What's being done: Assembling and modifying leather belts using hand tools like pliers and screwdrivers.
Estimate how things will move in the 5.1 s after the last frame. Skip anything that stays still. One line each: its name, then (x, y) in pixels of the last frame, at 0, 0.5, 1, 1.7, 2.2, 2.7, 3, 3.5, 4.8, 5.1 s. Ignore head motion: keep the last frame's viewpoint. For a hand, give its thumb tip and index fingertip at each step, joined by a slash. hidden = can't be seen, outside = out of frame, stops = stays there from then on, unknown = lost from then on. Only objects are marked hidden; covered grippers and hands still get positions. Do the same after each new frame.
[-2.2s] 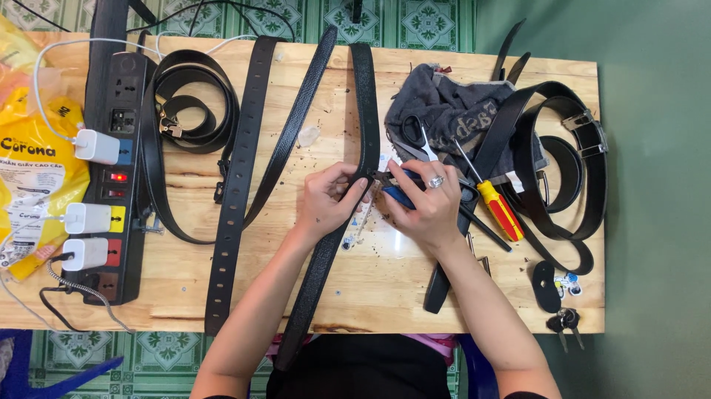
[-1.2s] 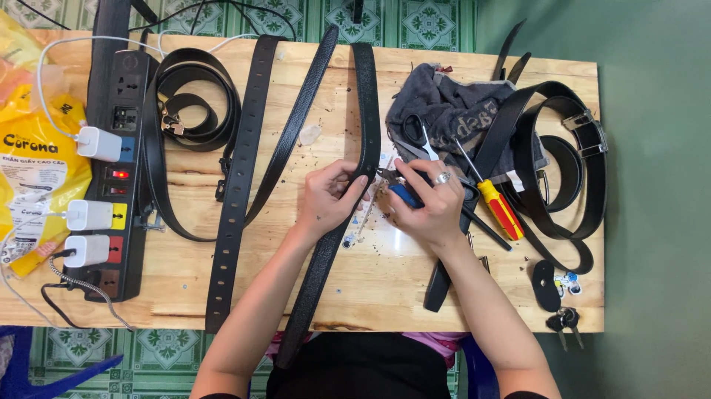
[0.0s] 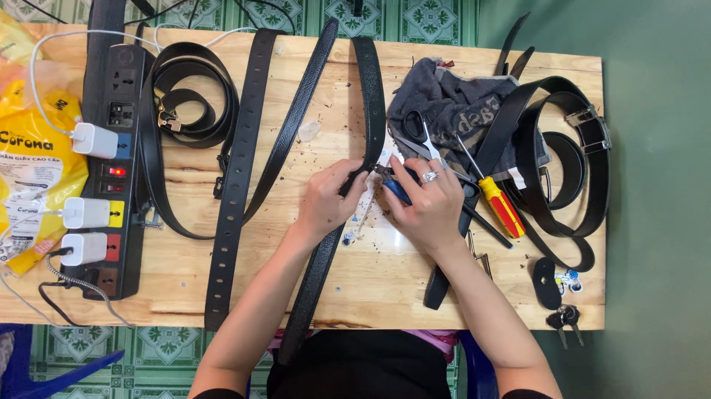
blue-handled cutting pliers: (397, 185) (397, 185) (401, 187) (399, 189) (400, 188) (399, 190) (402, 184) (410, 181) (410, 182) (406, 186)
left hand: (365, 171)/(367, 169) (365, 169)/(369, 166) (362, 168)/(367, 166) (360, 165)/(366, 161) (370, 173)/(370, 167) (371, 178)/(355, 159) (367, 168)/(350, 156) (362, 167)/(349, 153) (372, 179)/(363, 159) (371, 173)/(358, 161)
right hand: (383, 179)/(392, 159) (382, 183)/(385, 164) (387, 184)/(396, 159) (387, 184)/(395, 161) (388, 184)/(396, 160) (378, 188)/(386, 170) (388, 181)/(394, 165) (394, 178)/(406, 158) (396, 177)/(407, 156) (390, 181)/(401, 162)

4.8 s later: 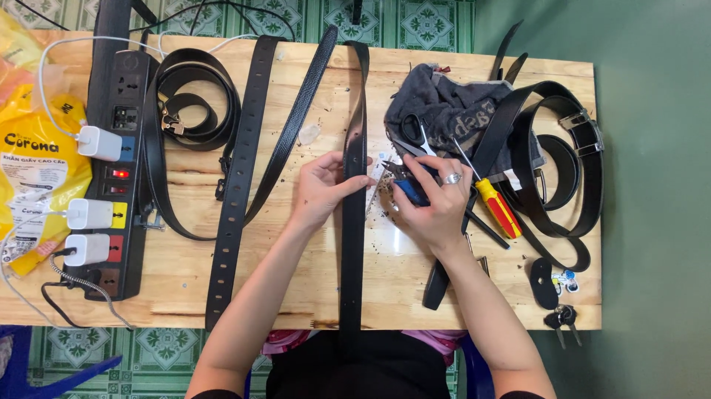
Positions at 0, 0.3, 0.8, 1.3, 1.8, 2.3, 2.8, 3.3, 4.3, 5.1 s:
blue-handled cutting pliers: (408, 183) (404, 186) (399, 186) (396, 187) (395, 186) (400, 188) (397, 187) (395, 187) (389, 188) (404, 183)
left hand: (371, 181)/(362, 161) (370, 175)/(358, 163) (369, 181)/(359, 178) (368, 184)/(359, 180) (372, 187)/(360, 183) (374, 186)/(365, 178) (373, 187)/(364, 180) (374, 186)/(365, 178) (373, 183)/(364, 176) (370, 174)/(365, 171)
right hand: (394, 177)/(405, 157) (388, 182)/(399, 163) (383, 184)/(391, 166) (378, 186)/(387, 168) (379, 184)/(386, 166) (382, 184)/(390, 166) (379, 183)/(387, 166) (381, 184)/(386, 164) (376, 188)/(382, 169) (391, 179)/(398, 156)

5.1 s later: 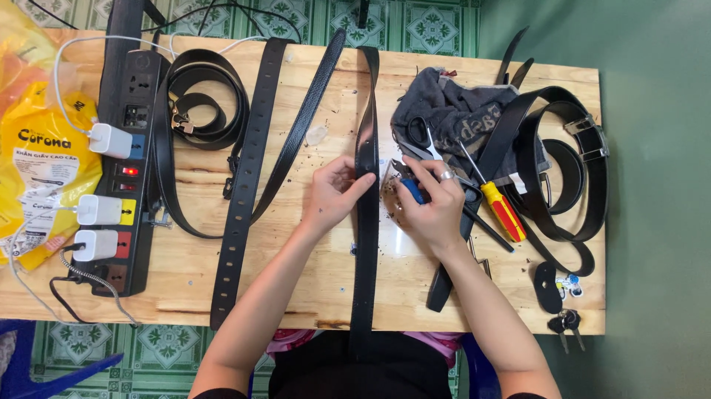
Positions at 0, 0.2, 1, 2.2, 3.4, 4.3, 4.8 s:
left hand: (377, 175)/(372, 172) (364, 167)/(363, 171) (375, 179)/(376, 172) (376, 177)/(375, 175) (371, 178)/(375, 171) (373, 176)/(359, 170) (359, 157)/(364, 165)
right hand: (398, 181)/(406, 158) (395, 182)/(399, 160) (390, 183)/(394, 164) (387, 183)/(395, 165) (394, 185)/(397, 165) (391, 183)/(390, 169) (396, 180)/(401, 163)

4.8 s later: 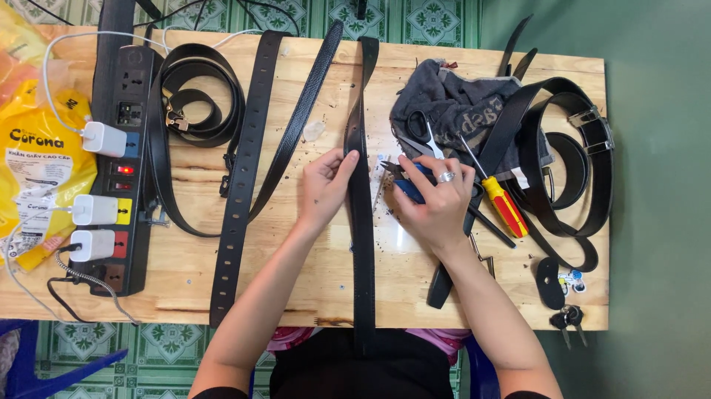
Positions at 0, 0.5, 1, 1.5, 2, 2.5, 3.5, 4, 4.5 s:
blue-handled cutting pliers: (408, 181) (408, 183) (406, 183) (397, 187) (388, 191) (381, 190) (386, 189) (386, 189) (393, 188)
left hand: (357, 153)/(362, 161) (345, 160)/(359, 165) (368, 172)/(371, 164) stops
right hand: (394, 176)/(399, 159) (394, 178)/(399, 161) (389, 178)/(398, 160) (387, 188)/(391, 157) (376, 192)/(382, 160) (373, 194)/(381, 166) (376, 191)/(382, 161) stops

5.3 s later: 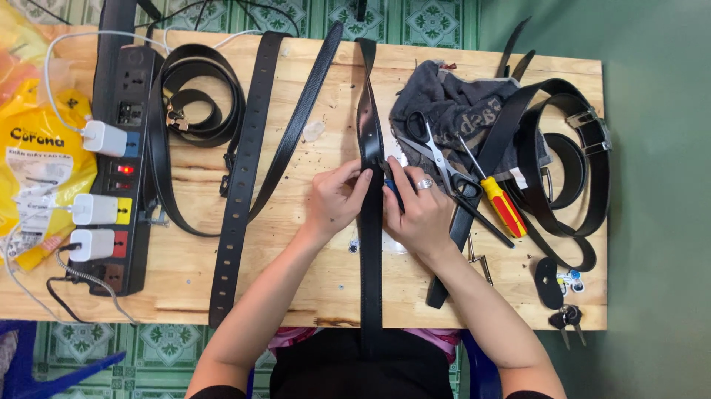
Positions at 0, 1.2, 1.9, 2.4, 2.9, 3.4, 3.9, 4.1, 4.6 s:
black textured leather belt strap: (372, 198) (368, 197) (364, 200) (362, 199) (359, 201) (356, 201) (353, 201) (359, 199) (363, 196)
blue-handled cutting pliers: (392, 186) (405, 176) stops
black-handled scissors: (434, 152) (434, 152) (437, 152) (448, 175) (403, 174) (397, 177) (413, 176) (421, 156) (418, 164)
left hand: (368, 171)/(373, 165) (364, 158)/(366, 154) (373, 172)/(366, 158) (362, 163)/(358, 142) (368, 163)/(362, 132) (366, 166)/(361, 140) (359, 157)/(358, 145) (364, 159)/(356, 151) (364, 158)/(356, 152)
right hand: (386, 187)/(389, 158) (409, 170)/(417, 151) (431, 169)/(438, 143) (440, 162)/(437, 153) (413, 179)/(400, 178) (405, 182)/(395, 180) (410, 179)/(404, 171) (433, 167)/(420, 160) (427, 172)/(415, 160)

